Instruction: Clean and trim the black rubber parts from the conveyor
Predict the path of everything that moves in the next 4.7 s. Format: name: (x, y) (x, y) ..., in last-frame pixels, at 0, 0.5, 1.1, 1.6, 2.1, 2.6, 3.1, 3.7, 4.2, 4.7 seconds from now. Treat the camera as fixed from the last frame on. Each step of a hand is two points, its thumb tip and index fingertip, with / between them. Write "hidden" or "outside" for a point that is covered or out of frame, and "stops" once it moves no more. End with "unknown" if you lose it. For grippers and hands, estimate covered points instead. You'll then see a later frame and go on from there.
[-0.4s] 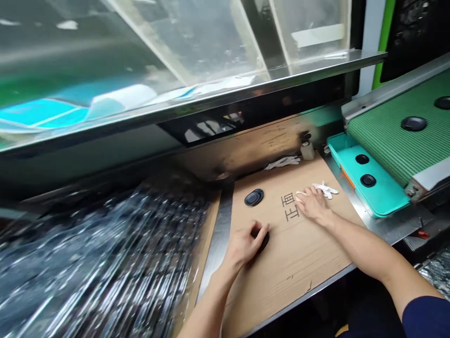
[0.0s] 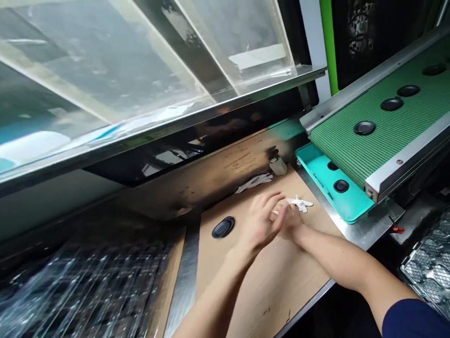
black oval rubber part: (364, 128) (364, 128) (283, 175) (267, 227) (264, 221) (261, 225) (261, 223) (265, 224) (255, 228) (253, 230)
cream half-round sponge: hidden hidden hidden (263, 212) (251, 231) (256, 223) (260, 226) (265, 220) (273, 219) (274, 219)
small white cloth: (300, 204) (300, 204) (300, 204) (300, 204) (300, 204) (300, 204) (300, 204) (300, 204) (300, 204) (288, 197)
left hand: (288, 211)/(287, 204) (331, 142)/(323, 143) (294, 178)/(274, 165) (256, 219)/(263, 214) (251, 219)/(256, 209) (254, 219)/(259, 212) (250, 220)/(258, 213) (253, 222)/(264, 214) (237, 226)/(257, 214) (235, 229)/(255, 220)

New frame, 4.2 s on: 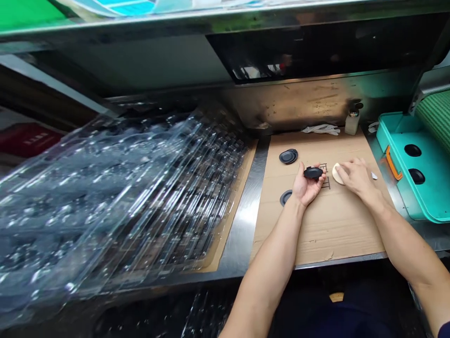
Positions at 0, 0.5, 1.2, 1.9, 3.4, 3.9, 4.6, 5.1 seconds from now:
black oval rubber part: (313, 173) (312, 174) (321, 173) (325, 172) (329, 182) stops
small white cloth: (373, 175) (354, 162) (361, 107) (353, 141) (333, 175) (331, 175) (331, 173) (337, 176)
left hand: (302, 163)/(320, 162) (299, 164)/(320, 167) (307, 159)/(326, 167) (314, 159)/(331, 163) (319, 164)/(335, 185) (319, 164)/(335, 186) stops
right hand: (341, 167)/(341, 165) (357, 163)/(357, 162) (362, 110)/(360, 106) (349, 130)/(350, 131) (330, 174)/(328, 174) stops

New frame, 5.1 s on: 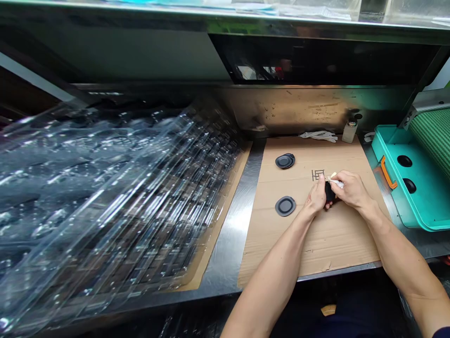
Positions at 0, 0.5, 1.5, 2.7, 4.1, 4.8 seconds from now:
black oval rubber part: (329, 192) (313, 182) (315, 180) (318, 177) hidden hidden
cream half-round sponge: (339, 182) (339, 182) (316, 185) (338, 175) (337, 176) (344, 178)
small white cloth: (337, 183) (347, 186) (367, 191) stops
left hand: (321, 172)/(333, 196) (306, 172)/(324, 178) (310, 169)/(322, 169) (331, 182)/(312, 162) (291, 156)/(284, 155) unknown
right hand: (331, 182)/(329, 183) (344, 171)/(346, 175) (320, 190)/(316, 182) (335, 180)/(336, 176) (331, 182)/(333, 179) unknown

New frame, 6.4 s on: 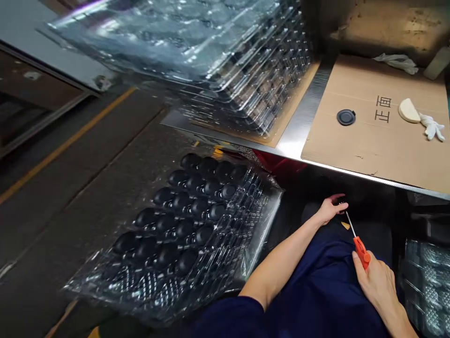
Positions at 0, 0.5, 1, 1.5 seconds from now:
orange long-nozzle lighter: (359, 247) (359, 246) (354, 246) (346, 245)
left hand: (349, 206)/(345, 196) (345, 200)/(344, 194) (335, 192)/(341, 196) (344, 210)/(343, 201)

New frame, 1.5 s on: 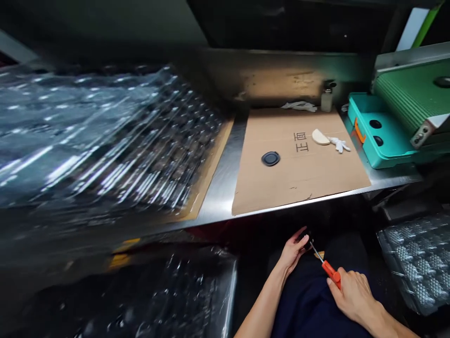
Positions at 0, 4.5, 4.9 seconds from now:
black oval rubber part: (442, 82) (385, 81) (299, 140)
orange long-nozzle lighter: (329, 269) (437, 167) hidden
left hand: (310, 236)/(307, 227) (399, 68)/(380, 75) (295, 133)/(301, 132)
right hand: (333, 277)/(338, 283) (310, 144)/(307, 140) (314, 134)/(313, 128)

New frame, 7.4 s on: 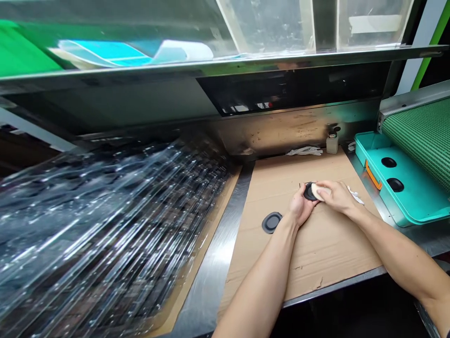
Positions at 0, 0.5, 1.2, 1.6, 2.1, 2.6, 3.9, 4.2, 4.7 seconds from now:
black oval rubber part: (309, 192) (312, 191) (297, 190) (317, 201) (317, 202) (316, 201) (319, 207) stops
cream half-round sponge: (318, 192) (323, 183) (328, 194) hidden hidden hidden hidden hidden hidden
small white cloth: (355, 195) (355, 195) (342, 181) (317, 191) (318, 192) (318, 192) (321, 194) (322, 194) (319, 189)
left hand: (304, 183)/(314, 182) (306, 184)/(314, 182) (286, 183)/(308, 183) (311, 182)/(328, 196) (311, 180)/(327, 202) (310, 181)/(328, 199) (318, 182)/(327, 207) (320, 183)/(328, 208) (325, 186)/(329, 211)
right hand: (318, 192)/(312, 187) (322, 187)/(320, 180) (338, 179)/(336, 177) (317, 191)/(314, 191) (320, 192)/(321, 198) (320, 194)/(322, 198) (325, 196)/(328, 204) stops

